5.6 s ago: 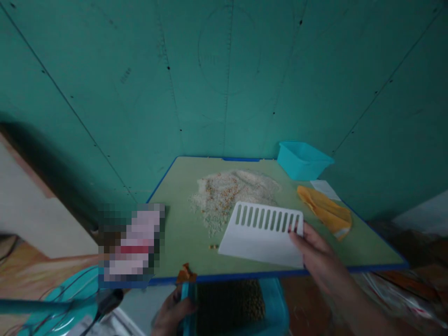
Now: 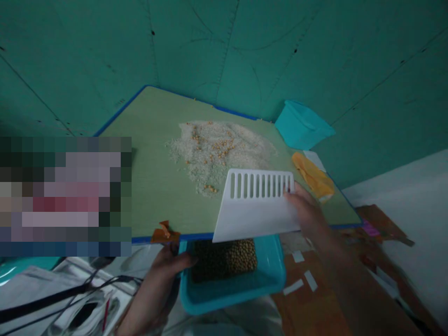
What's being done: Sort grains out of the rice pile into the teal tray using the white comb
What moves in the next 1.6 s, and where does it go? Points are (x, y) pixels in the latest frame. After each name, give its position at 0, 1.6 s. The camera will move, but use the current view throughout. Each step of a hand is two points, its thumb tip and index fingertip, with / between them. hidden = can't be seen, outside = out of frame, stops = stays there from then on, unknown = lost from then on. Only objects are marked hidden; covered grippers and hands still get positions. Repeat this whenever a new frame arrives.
white slotted plastic comb: (258, 204) (243, 174)
right hand: (284, 193)/(275, 185) (266, 168)/(259, 167)

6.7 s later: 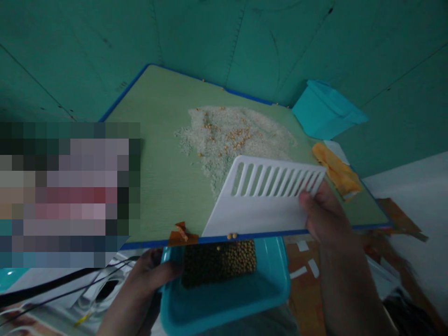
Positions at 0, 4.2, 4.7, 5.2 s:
white slotted plastic comb: (265, 198) (245, 139) (245, 158) (252, 177)
teal tray with beans: (225, 278) hidden hidden (207, 263)
right hand: (298, 189)/(290, 176) (276, 150)/(259, 145) (281, 163)/(263, 160) (291, 174)/(270, 175)

